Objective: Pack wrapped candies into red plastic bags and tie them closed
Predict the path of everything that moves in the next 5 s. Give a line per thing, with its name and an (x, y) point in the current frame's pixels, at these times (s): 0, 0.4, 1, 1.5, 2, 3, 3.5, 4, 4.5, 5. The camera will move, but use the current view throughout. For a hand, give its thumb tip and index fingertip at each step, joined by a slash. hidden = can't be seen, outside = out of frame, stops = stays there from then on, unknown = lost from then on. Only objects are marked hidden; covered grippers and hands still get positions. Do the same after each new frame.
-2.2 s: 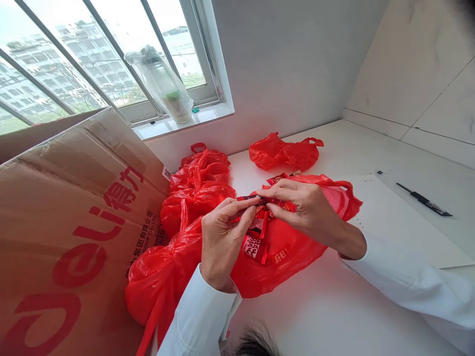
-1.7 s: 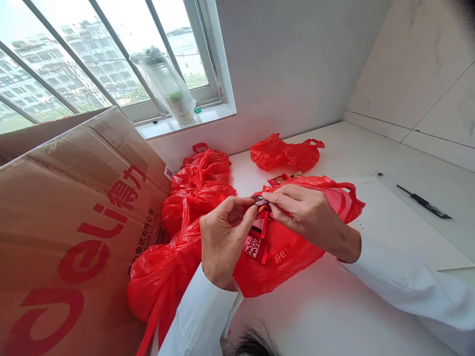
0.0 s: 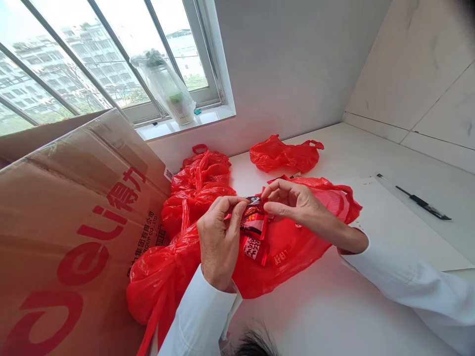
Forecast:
red and black wrapped candy: (254, 205) (255, 208) (256, 204) (255, 207) (257, 205) (263, 208) (265, 210) (264, 212) (266, 215) (266, 215)
left hand: (246, 202)/(248, 206) (248, 206)/(251, 212) (249, 205)/(251, 212) (258, 213)/(260, 200) (257, 212)/(254, 199) (258, 218)/(263, 205) (257, 216)/(263, 207) (256, 216)/(258, 218) (256, 218)/(260, 225) (256, 218)/(261, 227)
right hand: (264, 208)/(264, 203) (266, 213)/(267, 212) (268, 209)/(268, 206) (269, 210)/(269, 198) (269, 207)/(277, 197) (267, 220)/(261, 200) (268, 221)/(262, 204) (271, 221)/(264, 202) (273, 226)/(262, 205) (272, 227)/(262, 207)

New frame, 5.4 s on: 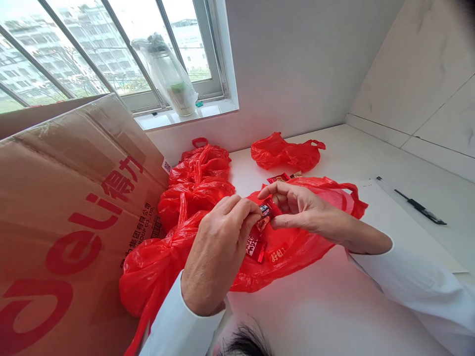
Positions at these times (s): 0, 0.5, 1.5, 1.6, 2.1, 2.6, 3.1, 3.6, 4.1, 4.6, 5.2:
left hand: (255, 213)/(259, 221) (255, 210)/(257, 218) (263, 218)/(272, 211) (264, 216)/(269, 214) (262, 212)/(264, 215) (260, 213)/(271, 213) (259, 211)/(266, 204) (260, 212)/(265, 206) (261, 212)/(265, 208) (260, 214)/(265, 209) (256, 216)/(257, 205)
right hand: (272, 224)/(258, 202) (271, 221)/(261, 203) (272, 220)/(263, 201) (273, 221)/(263, 203) (271, 225)/(261, 206) (271, 224)/(261, 206) (272, 223)/(263, 205) (272, 224)/(265, 206) (273, 224)/(264, 205) (273, 224)/(264, 205) (274, 215)/(265, 195)

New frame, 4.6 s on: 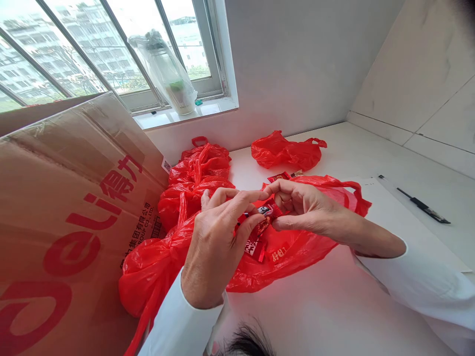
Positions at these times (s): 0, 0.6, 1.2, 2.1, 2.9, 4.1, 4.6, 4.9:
red and black wrapped candy: (265, 211) (266, 205) (267, 198) (267, 200) (264, 205) stops
left hand: (261, 214)/(266, 209) (256, 216)/(258, 205) (255, 215)/(258, 203) (261, 212)/(257, 199) (251, 205)/(256, 206) stops
right hand: (274, 224)/(264, 205) (274, 215)/(266, 194) (273, 210)/(269, 190) (273, 213)/(270, 195) (273, 220)/(271, 198) stops

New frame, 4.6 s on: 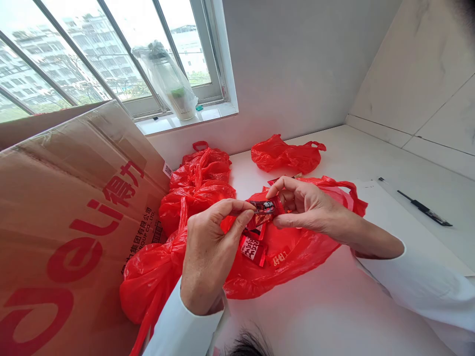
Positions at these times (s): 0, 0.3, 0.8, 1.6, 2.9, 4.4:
left hand: (252, 211)/(258, 212) (252, 210)/(259, 212) (250, 211)/(258, 213) (251, 209)/(256, 214) (260, 215)/(256, 206) (259, 212)/(251, 215)
right hand: (274, 225)/(271, 203) (274, 224)/(270, 203) (273, 225)/(269, 204) (272, 225)/(267, 206) (265, 221)/(263, 219) (267, 213)/(254, 207)

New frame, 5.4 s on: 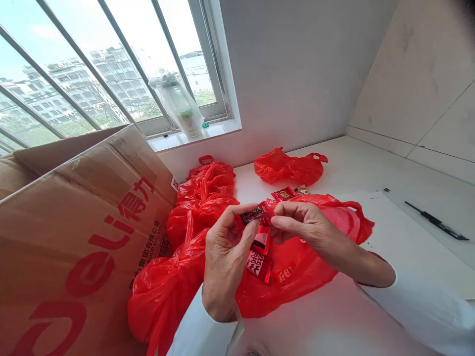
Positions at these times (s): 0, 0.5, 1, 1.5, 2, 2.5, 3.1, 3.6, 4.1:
red and black wrapped candy: (257, 215) (264, 217) (261, 218) (265, 219) (272, 216) (271, 221) stops
left hand: (261, 218)/(260, 209) (260, 226)/(262, 213) (260, 226)/(260, 224) (257, 225)/(261, 229) (259, 225)/(267, 231) (260, 228)/(264, 236) stops
right hand: (271, 219)/(275, 234) (272, 220)/(281, 234) (273, 217)/(285, 231) (274, 213)/(284, 225) (269, 226)/(272, 215) (269, 235)/(269, 216) stops

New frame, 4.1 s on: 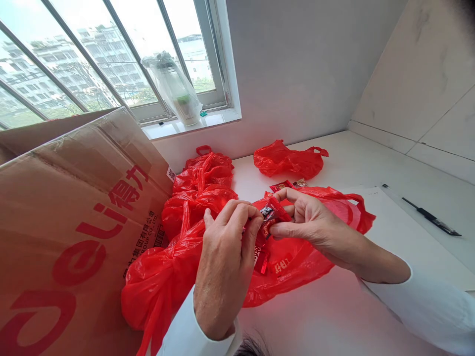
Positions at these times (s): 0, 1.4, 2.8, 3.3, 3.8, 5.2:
red and black wrapped candy: (270, 215) (269, 214) (265, 212) (269, 218) (268, 224) (273, 226)
left hand: (255, 218)/(263, 229) (260, 219)/(267, 226) (254, 217)/(257, 228) (267, 230)/(273, 215) (261, 232)/(264, 233) (261, 228)/(262, 240)
right hand: (268, 229)/(269, 209) (268, 233)/(267, 206) (271, 215)/(268, 202) (265, 221)/(265, 209) (265, 233)/(263, 221) (267, 239)/(276, 240)

